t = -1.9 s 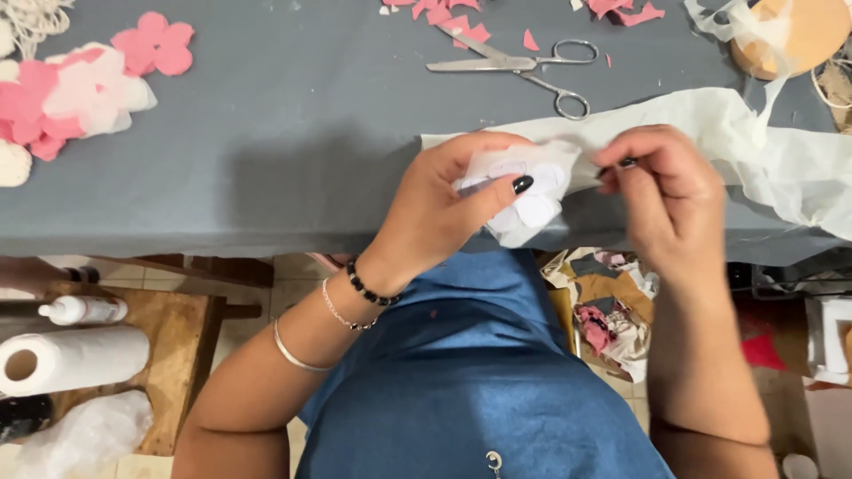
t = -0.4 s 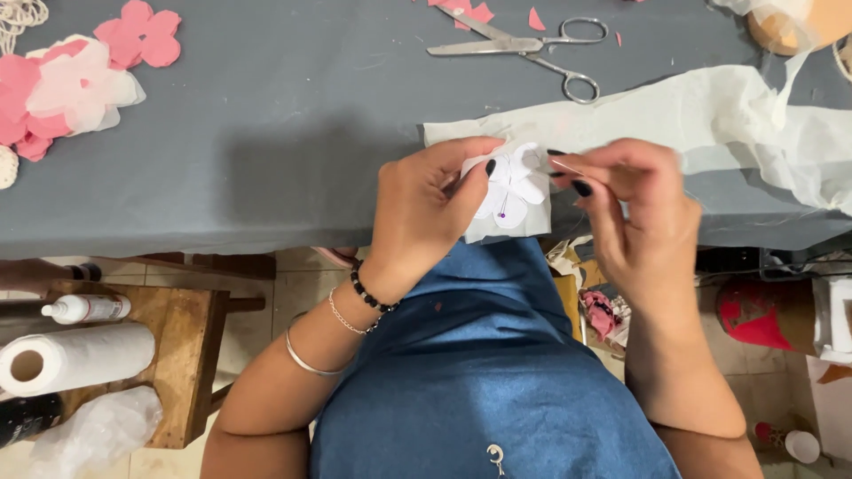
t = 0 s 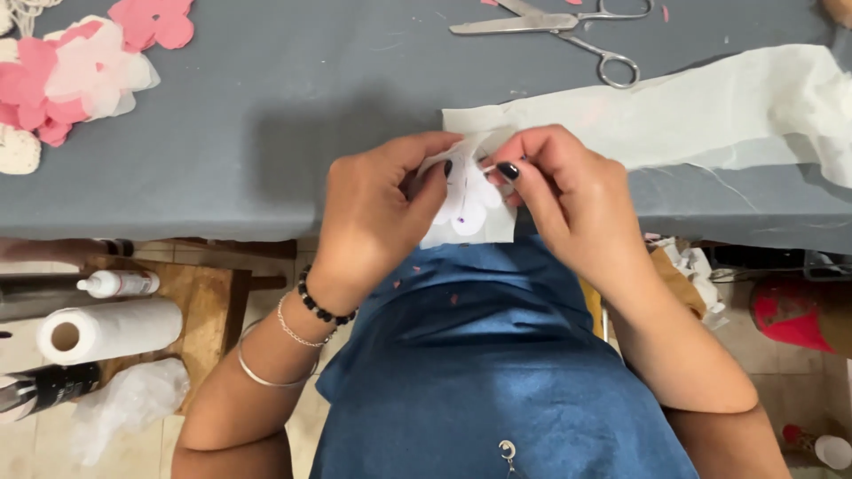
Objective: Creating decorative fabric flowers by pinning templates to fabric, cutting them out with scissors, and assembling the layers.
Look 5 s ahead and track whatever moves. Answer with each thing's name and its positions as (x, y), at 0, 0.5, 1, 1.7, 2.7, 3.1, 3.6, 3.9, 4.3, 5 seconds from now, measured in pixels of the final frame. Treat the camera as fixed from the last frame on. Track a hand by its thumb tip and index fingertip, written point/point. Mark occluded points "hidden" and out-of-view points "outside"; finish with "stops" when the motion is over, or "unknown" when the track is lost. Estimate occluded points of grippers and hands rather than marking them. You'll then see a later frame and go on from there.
white fabric with pinned paper flower template: (467, 196) (464, 193) (464, 191) (464, 190) (456, 205) (467, 202) (457, 208) (479, 213) (514, 216) (530, 214)
blue-headed sewing pin: (498, 165) (480, 156) hidden hidden (482, 176) (493, 177) (484, 181) (512, 200) (546, 207) hidden
left hand: (435, 175)/(462, 147) (443, 165)/(456, 152) (444, 167)/(455, 152) (453, 168)/(453, 138) (437, 183)/(454, 158) (441, 184)/(456, 162) (435, 185)/(454, 167) (448, 199)/(468, 181) (513, 229)/(513, 170) (537, 218)/(534, 186)
right hand: (519, 162)/(508, 163) (503, 162)/(491, 152) (496, 168)/(485, 153) (502, 163)/(491, 155) (504, 184)/(495, 175) (514, 181)/(515, 175) (505, 184)/(502, 173) (503, 218)/(522, 109) (542, 211)/(553, 179) (575, 219)/(581, 169)

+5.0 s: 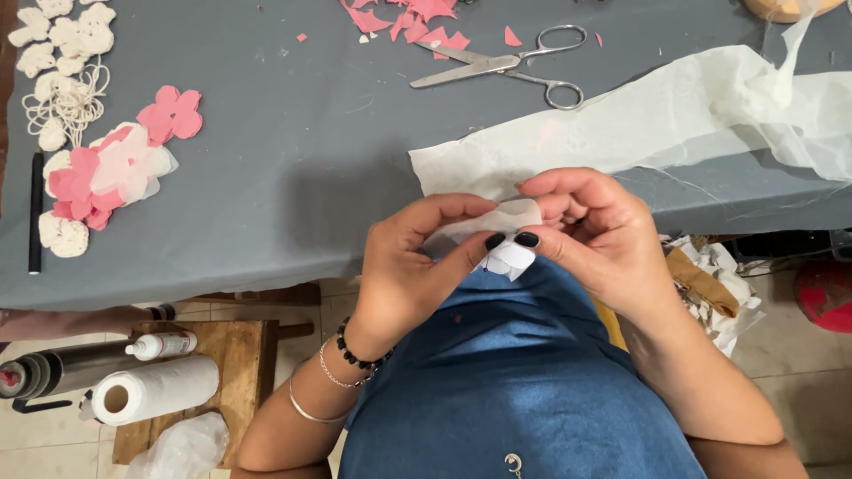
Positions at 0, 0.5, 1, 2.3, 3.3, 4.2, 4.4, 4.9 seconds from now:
white fabric with pinned paper flower template: (489, 234) (496, 242) (494, 245) (494, 240) (448, 239) (531, 275) (528, 274) (536, 280)
silver metal scissors: (495, 64) (495, 64) (495, 64) (495, 64) (540, 33) (594, 306) (585, 316) (585, 287)
blue-headed sewing pin: hidden hidden hidden (516, 235) (463, 225) (556, 266) stops
left hand: (492, 237)/(487, 209) (494, 244)/(492, 211) (493, 240)/(491, 213) (493, 245)/(481, 205) (442, 245)/(420, 230) (527, 268)/(513, 239) (524, 269)/(511, 240) (528, 274)/(517, 255)
right hand: (529, 233)/(529, 189) (529, 230)/(523, 191) (534, 236)/(529, 194) (538, 239)/(540, 194) (637, 44)/(618, 4) (621, 400)/(577, 316) (612, 405)/(563, 320) (585, 389)/(538, 324)

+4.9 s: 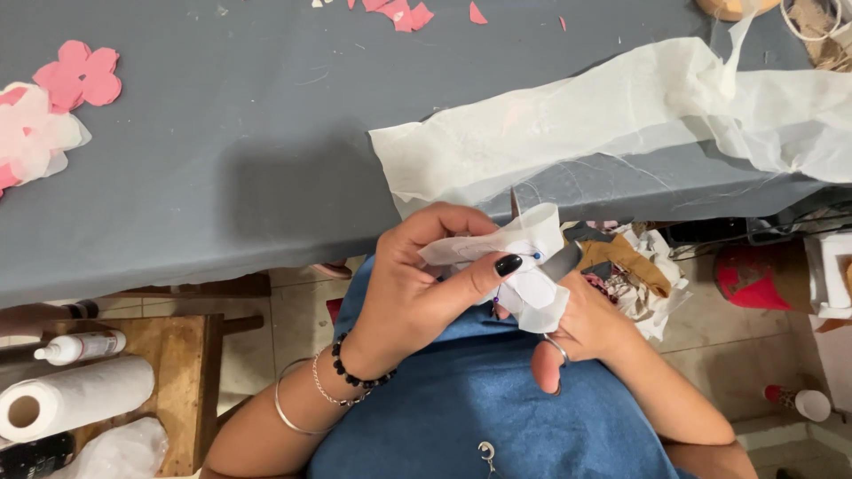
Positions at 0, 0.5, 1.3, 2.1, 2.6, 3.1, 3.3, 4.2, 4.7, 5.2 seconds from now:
white fabric with pinned paper flower template: (513, 266) (504, 246) (504, 239) (508, 237) (501, 231) (492, 241) (489, 244) (463, 233) (454, 217) (471, 170)
silver metal scissors: (552, 273) (538, 247) (542, 228) (546, 229) (551, 224) (559, 234) (555, 237) (545, 253) (537, 256) (545, 246)
blue-headed sewing pin: (532, 255) (517, 223) (514, 213) (520, 210) (520, 209) (523, 222) (521, 221) (509, 222) (494, 230) (488, 198)
left hand: (505, 261)/(493, 241) (491, 241)/(472, 231) (488, 234)/(470, 224) (493, 230)/(476, 222) (490, 226)/(468, 204) (487, 228)/(474, 204) (485, 226)/(476, 204) (469, 220)/(475, 179) (447, 222)/(492, 164) (449, 172)/(515, 125)
right hand: (552, 373)/(505, 310) (527, 361)/(489, 310) (515, 345)/(499, 305) (519, 343)/(502, 304) (531, 345)/(515, 298) (546, 350)/(528, 297) (545, 348)/(528, 299) (541, 341)/(549, 304) (540, 342)/(551, 306) (547, 327)/(559, 296)

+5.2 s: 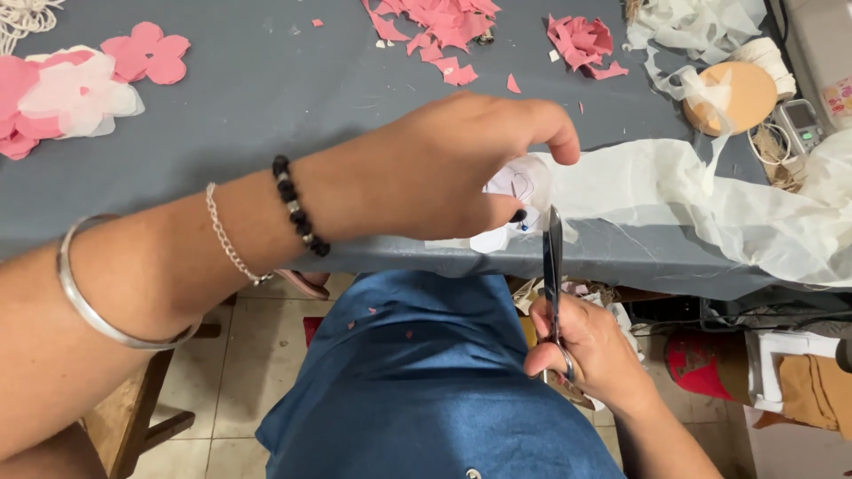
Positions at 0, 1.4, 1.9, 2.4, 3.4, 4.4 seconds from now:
white fabric with pinned paper flower template: (513, 200) (485, 220) (469, 220) (463, 226) (476, 227) (557, 249)
silver metal scissors: (552, 282) (555, 289) (549, 288) (552, 290) (547, 287) (658, 230)
blue-headed sewing pin: (523, 226) (518, 243) (500, 247) (494, 250) (516, 246) hidden
left hand: (492, 199)/(557, 169) (508, 224)/(584, 168) (496, 227)/(568, 189) (488, 220)/(535, 177) (496, 225)/(537, 176) (544, 291)/(586, 215)
right hand: (540, 359)/(549, 335) (548, 372)/(554, 339) (533, 371)/(564, 343) (544, 374)/(571, 347) (555, 374)/(544, 338) (560, 276)/(568, 279)

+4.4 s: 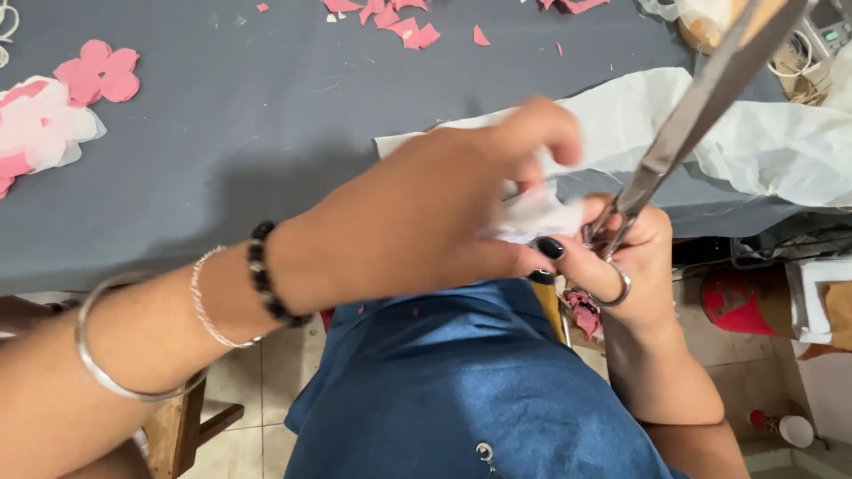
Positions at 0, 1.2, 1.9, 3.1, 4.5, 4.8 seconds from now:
white fabric with pinned paper flower template: (535, 213) (487, 227) (477, 203) (496, 214) (520, 230) (519, 231)
silver metal scissors: (648, 176) (637, 269) (562, 307) (602, 301) (592, 310) (580, 314)
blue-headed sewing pin: hidden (504, 249) (504, 234) hidden (546, 257) (548, 258)
left hand: (520, 260)/(549, 174) (494, 219)/(500, 210) (493, 189)/(494, 198) (501, 211)/(497, 190) (518, 227)/(517, 210) (522, 227)/(516, 205)
right hand: (549, 240)/(559, 242) (649, 342)/(582, 322) (622, 406)/(556, 357) (651, 382)/(583, 339) (651, 396)/(583, 352) (628, 400)/(568, 351)

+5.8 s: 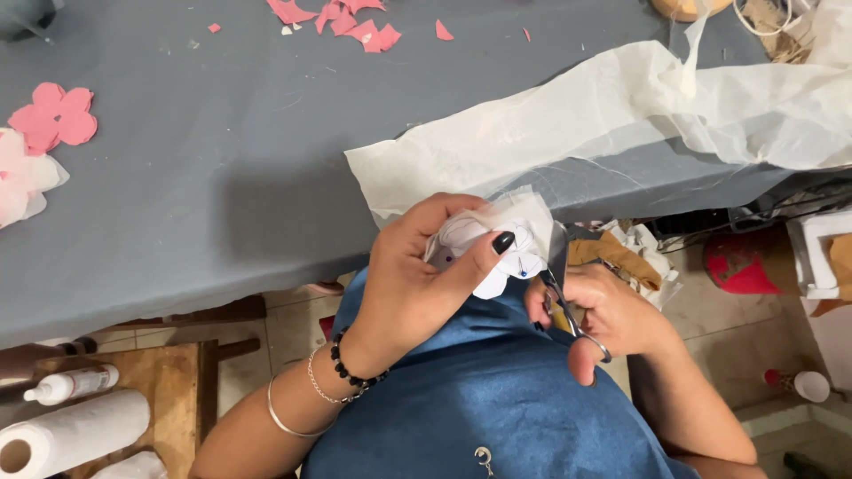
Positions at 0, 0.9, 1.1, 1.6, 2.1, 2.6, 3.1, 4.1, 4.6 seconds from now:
white fabric with pinned paper flower template: (495, 242) (519, 265) (509, 255) (476, 221) (468, 220) (469, 224) (486, 211) (433, 194) (445, 203)
silver metal scissors: (555, 285) (661, 203) (623, 205) (593, 172) (569, 195) (586, 205) (600, 207) (517, 280) (522, 265)
left hand: (498, 241)/(491, 219) (481, 281)/(497, 250) (515, 282)/(512, 252) (419, 283)/(422, 202) (433, 251)/(430, 234) (410, 272)/(460, 259) (442, 276)/(470, 218) (413, 256)/(453, 189) (409, 260)/(468, 198)
right hand: (593, 370)/(539, 319) (568, 312)/(558, 191) (529, 290)/(533, 206) (505, 237)/(516, 227) (489, 248)/(497, 229) (497, 251)/(514, 236) (509, 254)/(538, 229) (546, 372)/(529, 321) (545, 355)/(550, 310)

